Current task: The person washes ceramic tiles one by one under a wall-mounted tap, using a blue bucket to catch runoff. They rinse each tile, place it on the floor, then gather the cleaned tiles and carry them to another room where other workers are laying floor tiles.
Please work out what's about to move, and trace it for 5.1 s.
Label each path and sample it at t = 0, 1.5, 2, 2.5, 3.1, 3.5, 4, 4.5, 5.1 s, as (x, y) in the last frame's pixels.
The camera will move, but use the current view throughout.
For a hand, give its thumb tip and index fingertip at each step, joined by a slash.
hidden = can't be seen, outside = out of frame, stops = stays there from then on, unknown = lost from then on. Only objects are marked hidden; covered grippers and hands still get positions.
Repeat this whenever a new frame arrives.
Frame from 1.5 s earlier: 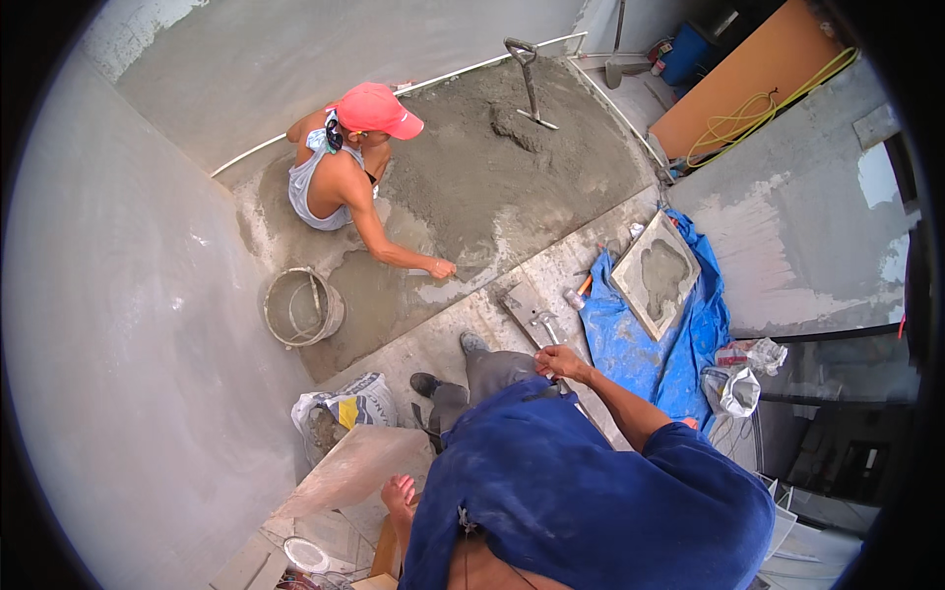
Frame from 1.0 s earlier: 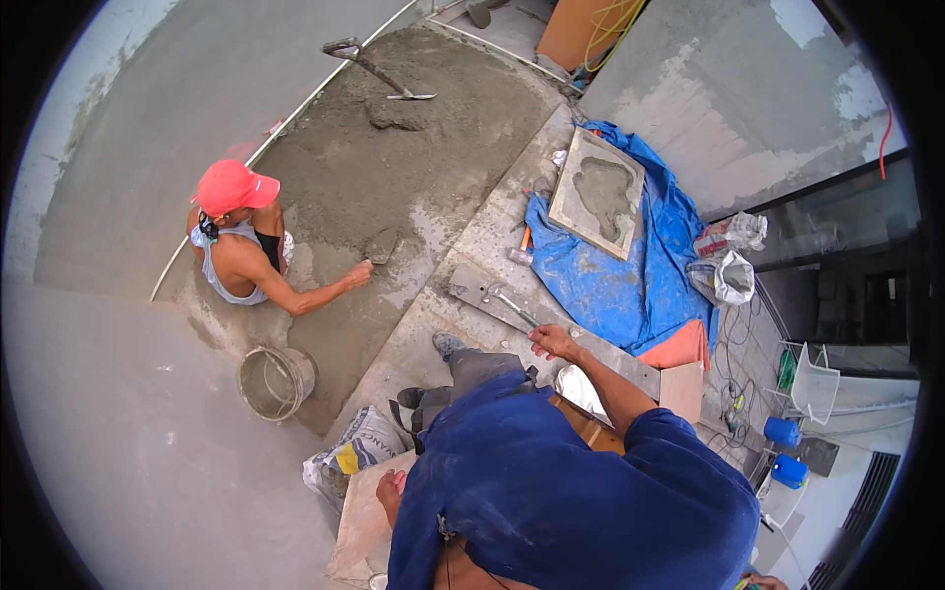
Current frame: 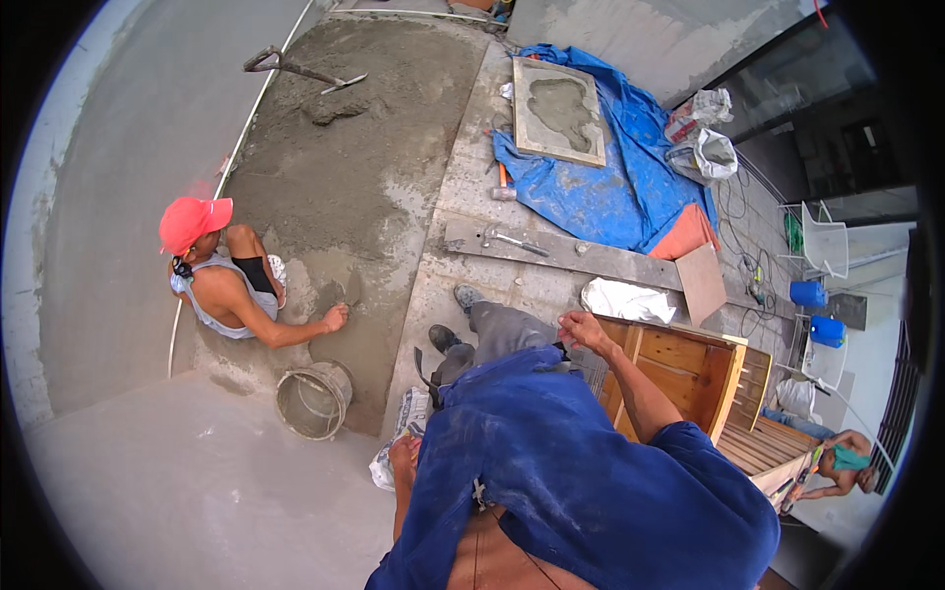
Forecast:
left hand: (407, 434)/(411, 432) (454, 212)/(448, 219) (535, 170)/(531, 176) (614, 100)/(608, 105) (674, 187)/(672, 193) (680, 209)/(682, 215) (693, 194)/(694, 198) (723, 175)/(722, 177) (723, 173)/(721, 172)
right hand: (561, 318)/(560, 322) (602, 322)/(593, 324) (655, 282)/(644, 289) (714, 235)/(704, 239) (768, 196)/(764, 201) (732, 146)/(728, 152) (723, 122)/(721, 125) (699, 87)/(696, 90) (696, 87)/(693, 89)

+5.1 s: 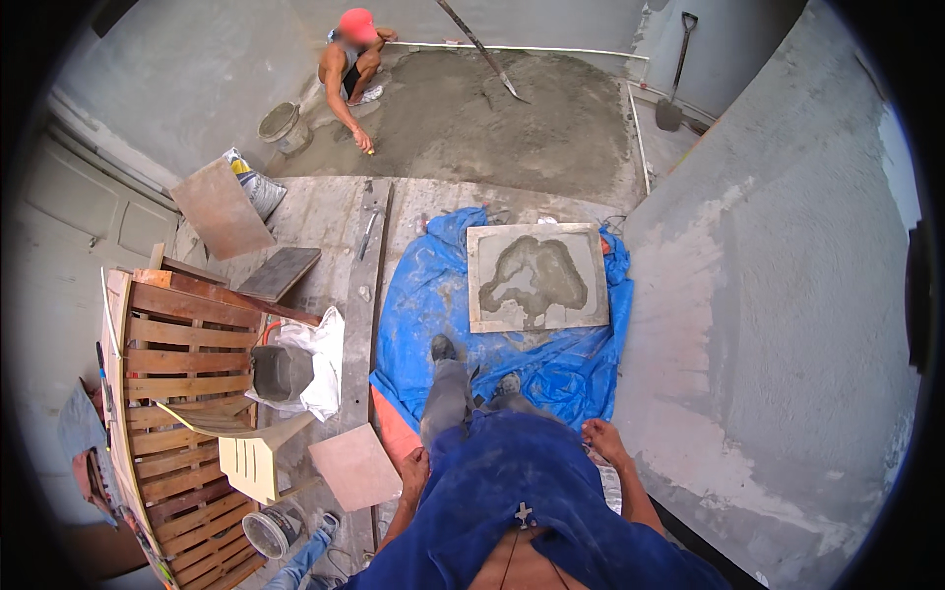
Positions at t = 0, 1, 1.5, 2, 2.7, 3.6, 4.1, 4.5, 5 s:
green and grey work glove: hidden hidden hidden hidden (342, 208) (516, 43) (591, 48) (648, 58) (647, 40)
left hand: (424, 449)/(430, 452) (427, 437)/(427, 441) (433, 452)/(434, 447) (410, 414)/(412, 416) (314, 182)/(328, 185) (514, 21)/(516, 23) (569, 50)/(580, 53) (624, 58)/(634, 65) (647, 35)/(643, 46)
right hand: (584, 426)/(584, 426) (597, 435)/(596, 435) (628, 427)/(626, 430) (587, 392)/(585, 396) (536, 262)/(538, 266) (629, 111)/(625, 118) (604, 38)/(611, 37) (661, 50)/(659, 55) (651, 37)/(650, 43)

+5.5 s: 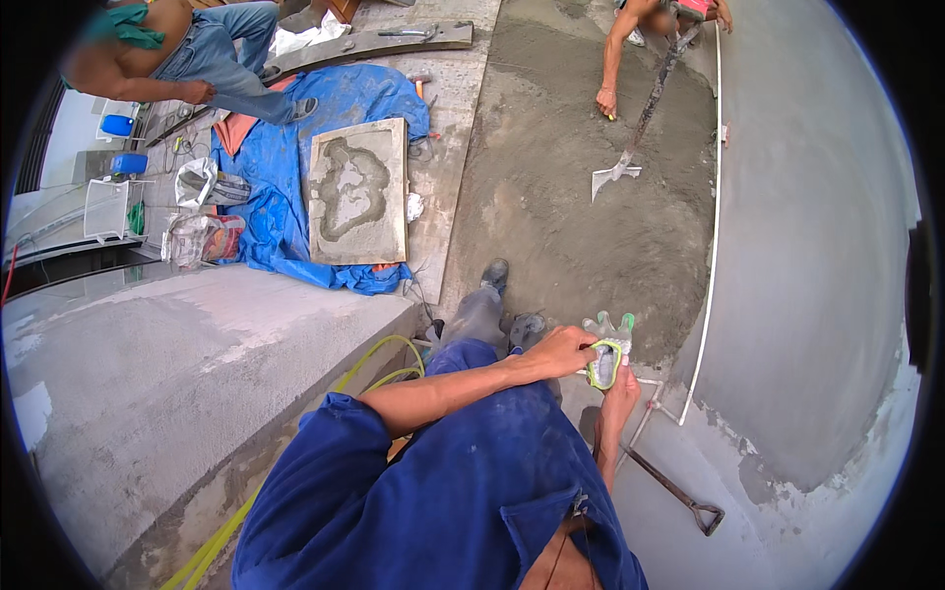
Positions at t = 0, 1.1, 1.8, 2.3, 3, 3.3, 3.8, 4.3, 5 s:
green and grey work glove: (607, 351) (564, 296) (463, 268) (526, 313) (455, 289) (445, 268) (462, 223) (428, 103) (365, 214)
left hand: (596, 356)/(593, 351) (549, 300)/(555, 300) (456, 267)/(452, 266) (511, 310)/(509, 303) (446, 293)/(447, 294) (444, 272)/(444, 271) (457, 242)/(452, 244) (423, 122)/(419, 124) (367, 202)/(378, 201)
right hand: (627, 361)/(607, 357) (586, 349)/(598, 335) (444, 445)/(458, 438) (454, 458)/(473, 450) (478, 348)/(483, 352) (490, 262)/(499, 270) (463, 233)/(474, 246) (437, 106)/(448, 109) (411, 78)/(423, 88)

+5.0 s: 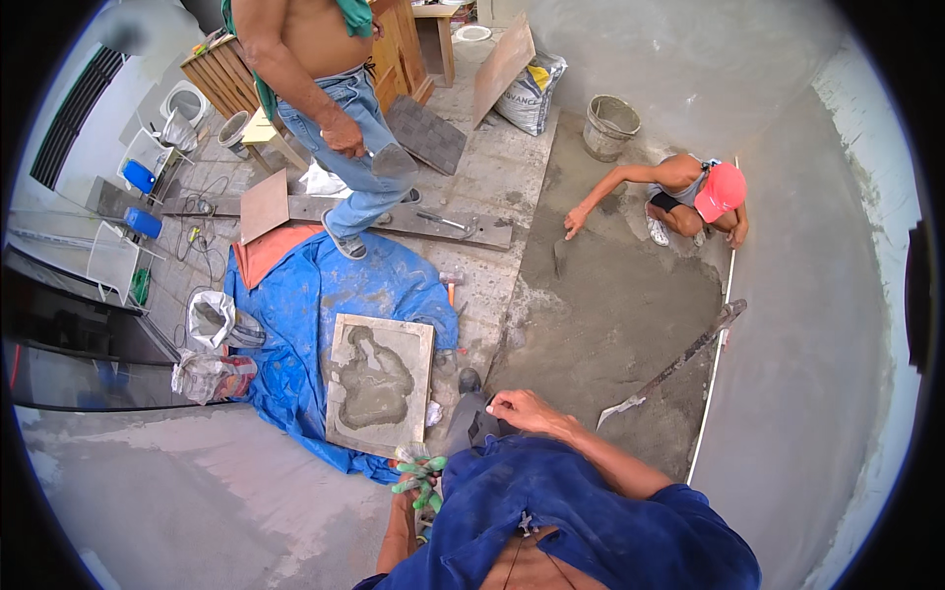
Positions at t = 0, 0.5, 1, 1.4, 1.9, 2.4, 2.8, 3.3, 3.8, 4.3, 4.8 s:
green and grey work glove: (419, 476) (450, 500) (460, 463) (459, 497) (461, 475) (465, 474) (458, 472) (458, 475) (457, 432) (452, 394) (456, 310)
left hand: (423, 466)/(431, 464) (463, 486)/(466, 482) (457, 460)/(458, 443) (452, 467)/(466, 478) (462, 452)/(458, 453) (463, 447)/(470, 444) (458, 452)/(460, 457) (461, 450)/(466, 446) (460, 428)/(459, 426) (451, 376)/(452, 376) (446, 302)/(443, 309)
right hand: (490, 410)/(497, 409) (521, 420)/(526, 417) (517, 430)/(521, 424) (517, 429)/(521, 425) (520, 434)/(525, 429) (518, 432)/(522, 427) (521, 433)/(525, 428) (544, 424)/(549, 422) (542, 402)/(547, 400) (526, 306)/(531, 308) (584, 221)/(588, 230)

